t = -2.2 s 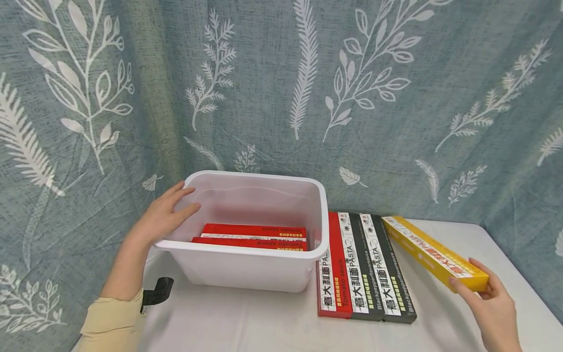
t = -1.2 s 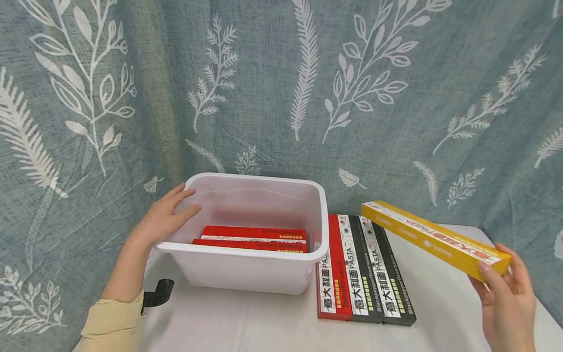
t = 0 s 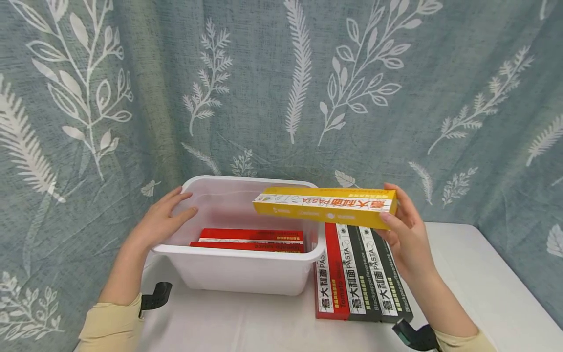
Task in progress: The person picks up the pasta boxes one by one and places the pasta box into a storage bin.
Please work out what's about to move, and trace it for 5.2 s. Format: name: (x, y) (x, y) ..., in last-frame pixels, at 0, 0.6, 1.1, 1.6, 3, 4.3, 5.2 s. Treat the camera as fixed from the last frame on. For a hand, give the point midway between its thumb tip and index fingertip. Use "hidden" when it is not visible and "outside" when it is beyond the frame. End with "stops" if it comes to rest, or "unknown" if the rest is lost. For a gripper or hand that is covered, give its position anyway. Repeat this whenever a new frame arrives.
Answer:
yellow pasta box: (325, 205) (284, 213) (267, 209) (251, 231) stops
right hand: (367, 196) (305, 193) (292, 188) (301, 193) (375, 271) (375, 286) (374, 290)

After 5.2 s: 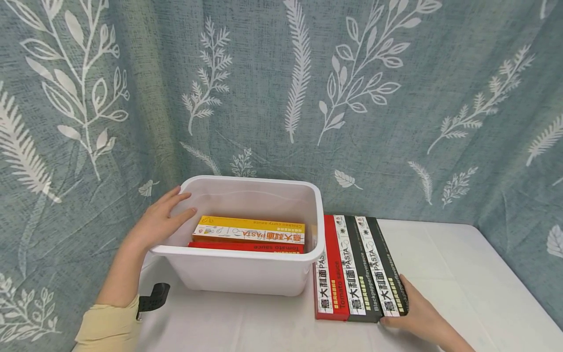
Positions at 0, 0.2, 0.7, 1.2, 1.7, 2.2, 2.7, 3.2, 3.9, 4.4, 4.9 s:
black pasta box: (379, 263) (380, 263) (385, 261) (391, 256) (397, 250) (405, 246) (406, 232) (383, 207) (304, 223) (287, 228) (245, 241)
right hand: (373, 290) (374, 291) (383, 285) (393, 270) (401, 256) (416, 248) (438, 239) (433, 221) (351, 205) (318, 201) (298, 206)

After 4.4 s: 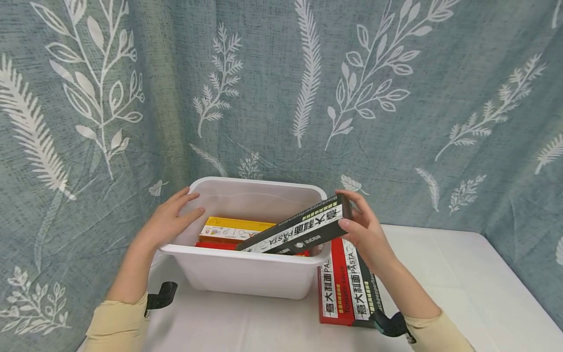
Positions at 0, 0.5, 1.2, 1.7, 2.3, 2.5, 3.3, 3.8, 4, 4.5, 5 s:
black pasta box: (294, 231) (250, 243) stops
black pasta box: (360, 274) (360, 274) (360, 274) (360, 274) (360, 274) (360, 274) (361, 268) (358, 262) (358, 260) (361, 258) (368, 256)
right hand: (325, 204) (306, 209) (336, 225) (354, 239) (360, 258) (360, 265) (351, 286) (350, 284) (345, 285) (358, 281) (367, 271)

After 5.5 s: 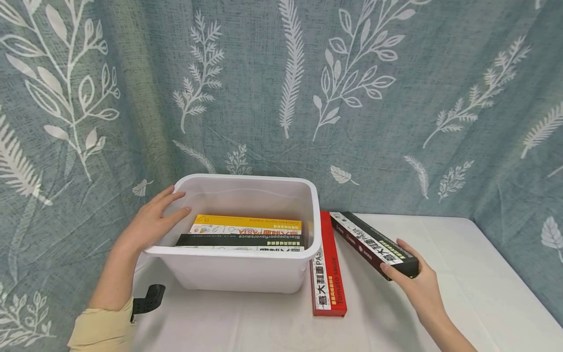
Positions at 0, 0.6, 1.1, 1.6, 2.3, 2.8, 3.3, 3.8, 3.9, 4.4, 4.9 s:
black pasta box: (371, 243) (381, 233) (380, 211) (347, 199) (296, 215) (278, 208) (242, 222) stops
right hand: (376, 246) (394, 237) (405, 220) (380, 206) (321, 198) (308, 187) (290, 184) (317, 202) (322, 207) (331, 233) (328, 252)

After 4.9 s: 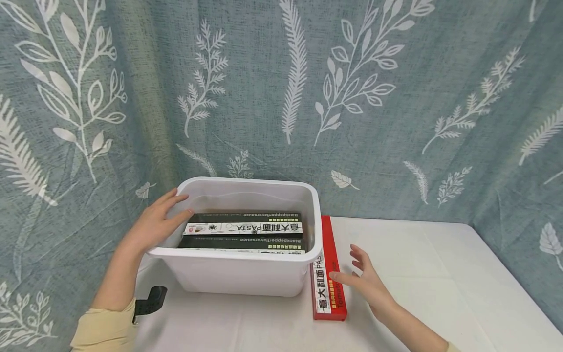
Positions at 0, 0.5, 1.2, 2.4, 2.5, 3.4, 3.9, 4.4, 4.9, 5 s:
red pasta box: (327, 266) (327, 266) (327, 266) (333, 262) (336, 260) (353, 249) (363, 231) (363, 209) (327, 205) (319, 208)
right hand: (329, 255) (321, 271) (313, 284) (325, 276) (328, 273) (356, 248) (373, 234) (384, 219) (364, 210) (358, 208)

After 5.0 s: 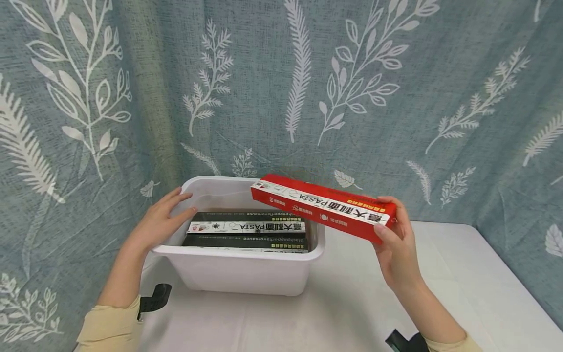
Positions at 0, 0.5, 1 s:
red pasta box: (323, 206) (291, 219) (272, 226)
right hand: (362, 207) (330, 202) (309, 202)

